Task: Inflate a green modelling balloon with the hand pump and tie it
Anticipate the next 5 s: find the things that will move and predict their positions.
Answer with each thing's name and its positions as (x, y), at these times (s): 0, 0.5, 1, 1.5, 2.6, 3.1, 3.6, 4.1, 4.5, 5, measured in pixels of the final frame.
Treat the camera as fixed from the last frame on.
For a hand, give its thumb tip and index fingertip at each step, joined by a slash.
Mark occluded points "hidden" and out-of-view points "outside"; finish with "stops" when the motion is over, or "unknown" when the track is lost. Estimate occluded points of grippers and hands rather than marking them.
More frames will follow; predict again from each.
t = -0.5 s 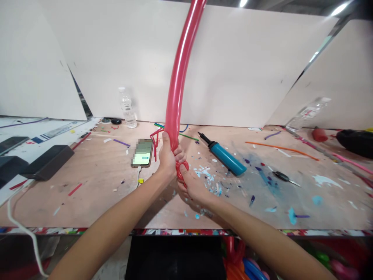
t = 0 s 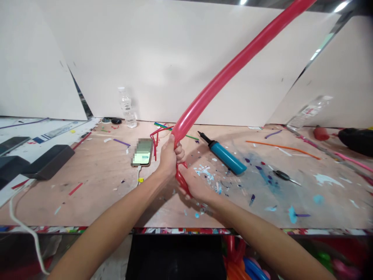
inflated red modelling balloon: (233, 68) (140, 59) (181, 59) (171, 67) (188, 130) (253, 131) (247, 56) (215, 66) (210, 56) (212, 51)
left hand: (172, 130)/(176, 147) (146, 116)/(166, 122) (159, 126)/(177, 140) (165, 122)/(174, 132) (134, 124)/(137, 122) (197, 161)/(195, 162) (193, 124)/(188, 136) (190, 128)/(191, 138) (179, 117)/(187, 138) (176, 118)/(184, 138)
right hand: (177, 164)/(179, 185) (181, 169)/(169, 179) (180, 159)/(182, 188) (184, 157)/(178, 177) (235, 141)/(245, 122) (202, 122)/(203, 123) (195, 98)/(195, 103) (194, 99)/(187, 105) (197, 104)/(182, 111) (193, 107)/(191, 99)

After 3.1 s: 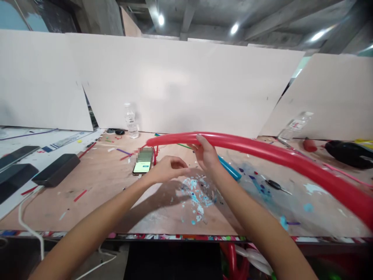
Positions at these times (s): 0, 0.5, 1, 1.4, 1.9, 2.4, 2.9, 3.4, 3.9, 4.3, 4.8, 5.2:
inflated red modelling balloon: (236, 143) (227, 86) (204, 93) (198, 88) (200, 84) (216, 90) (205, 96) (225, 97) (204, 116) (197, 119) (195, 121) (203, 121)
left hand: (191, 168)/(190, 169) (188, 137)/(185, 147) (185, 140)/(186, 149) (176, 131)/(183, 148) (174, 132)/(180, 148) (174, 132)/(182, 144) (172, 132)/(179, 143) (177, 136)/(176, 136) (163, 139)/(158, 124) (169, 138)/(165, 128) (163, 146)/(160, 152) (166, 142)/(160, 151)
right hand: (195, 135)/(196, 136) (189, 115)/(190, 119) (188, 117)/(183, 121) (189, 122)/(178, 127) (187, 123)/(186, 117) (186, 125)/(185, 119) (187, 122)/(187, 119) (200, 110)/(201, 111) (197, 116)/(196, 118) (185, 122)/(186, 122) (181, 134)/(181, 122) (184, 140)/(183, 125)

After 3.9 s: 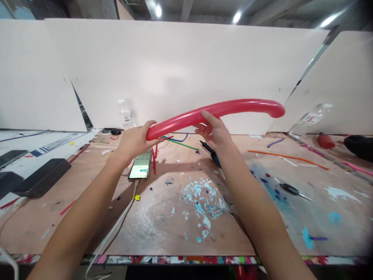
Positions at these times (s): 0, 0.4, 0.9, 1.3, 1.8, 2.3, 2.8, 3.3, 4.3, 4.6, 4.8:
inflated red modelling balloon: (210, 112) (202, 116) (200, 118) (210, 118) (220, 126) (190, 121) (187, 125) (175, 125) (87, 141) (86, 151) (85, 145)
left hand: (161, 140)/(156, 122) (168, 139)/(163, 127) (160, 150)/(156, 157) (164, 145)/(157, 156) (162, 138)/(161, 129) (160, 135)/(157, 124) (159, 136)/(157, 125) (156, 136)/(153, 118) (155, 141)/(160, 129) (166, 147)/(166, 135) (167, 146)/(168, 134)
right hand: (201, 112)/(201, 114) (187, 120)/(188, 120) (182, 135)/(182, 120) (187, 143)/(185, 124) (190, 131)/(185, 120) (201, 115)/(198, 119) (198, 118)/(199, 119) (198, 118)/(202, 120) (191, 125)/(190, 127) (179, 133)/(176, 135) (180, 134)/(179, 137)

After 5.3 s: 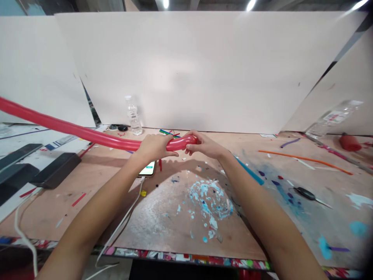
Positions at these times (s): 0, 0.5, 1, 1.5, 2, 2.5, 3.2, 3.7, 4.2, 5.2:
inflated red modelling balloon: (82, 132) (76, 139) (95, 145) (106, 148) (119, 153) (123, 155) (108, 145) (86, 136) (83, 123) (86, 114)
left hand: (178, 155)/(171, 141) (174, 146)/(171, 136) (177, 151)/(170, 142) (175, 155)/(167, 149) (166, 158)/(162, 155) (161, 158)/(155, 156) (173, 153)/(165, 146) (181, 151)/(171, 140) (180, 151)/(171, 144) (177, 148)/(170, 144)
right hand: (185, 147)/(183, 140) (185, 133)/(184, 137) (184, 141)/(181, 136) (181, 144)/(178, 136) (176, 150)/(174, 143) (174, 149)/(169, 143) (181, 139)/(178, 133) (183, 136)/(182, 137) (179, 145)/(176, 147) (178, 145)/(176, 150)

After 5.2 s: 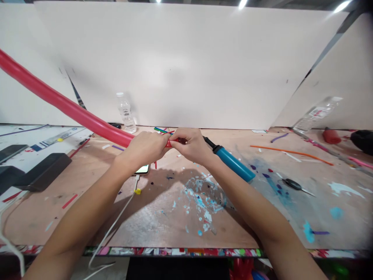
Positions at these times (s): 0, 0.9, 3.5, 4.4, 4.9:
inflated red modelling balloon: (73, 110) (70, 127) hidden hidden hidden
green modelling balloon: (160, 131) hidden (179, 133) (162, 128) (167, 140)
left hand: (171, 144)/(164, 141) (170, 144)/(163, 135) (192, 142)/(191, 143) (143, 109)/(138, 110) (192, 136)/(190, 144)
right hand: (172, 141)/(170, 146) (176, 139)/(174, 133) unknown

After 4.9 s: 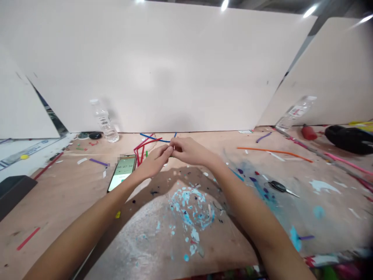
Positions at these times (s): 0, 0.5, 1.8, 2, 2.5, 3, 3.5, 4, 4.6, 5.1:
green modelling balloon: (146, 154) (151, 166) (149, 153) (133, 169) (141, 169) (139, 177) (153, 146) (134, 184) (145, 177) (152, 161)
blue and black hand pump: (234, 173) (209, 166) (195, 237) (162, 260) (146, 271) (157, 265) (175, 223) (172, 232) stops
left hand: (173, 147)/(173, 156) (160, 153)/(162, 152) (147, 154)/(151, 151) (146, 150)/(149, 147) (150, 149)/(153, 147) (161, 153)/(160, 148) (153, 147)/(154, 147) (163, 154)/(163, 158) (161, 158)/(152, 170) (163, 158)/(154, 168)
right hand: (172, 150)/(171, 151) (190, 154)/(193, 153) (153, 169)/(155, 171) (144, 167)/(144, 169) (157, 155)/(161, 155) (160, 151)/(161, 148) (174, 167)/(173, 159) (158, 152)/(167, 162) (162, 146)/(175, 157) (169, 140)/(180, 151)

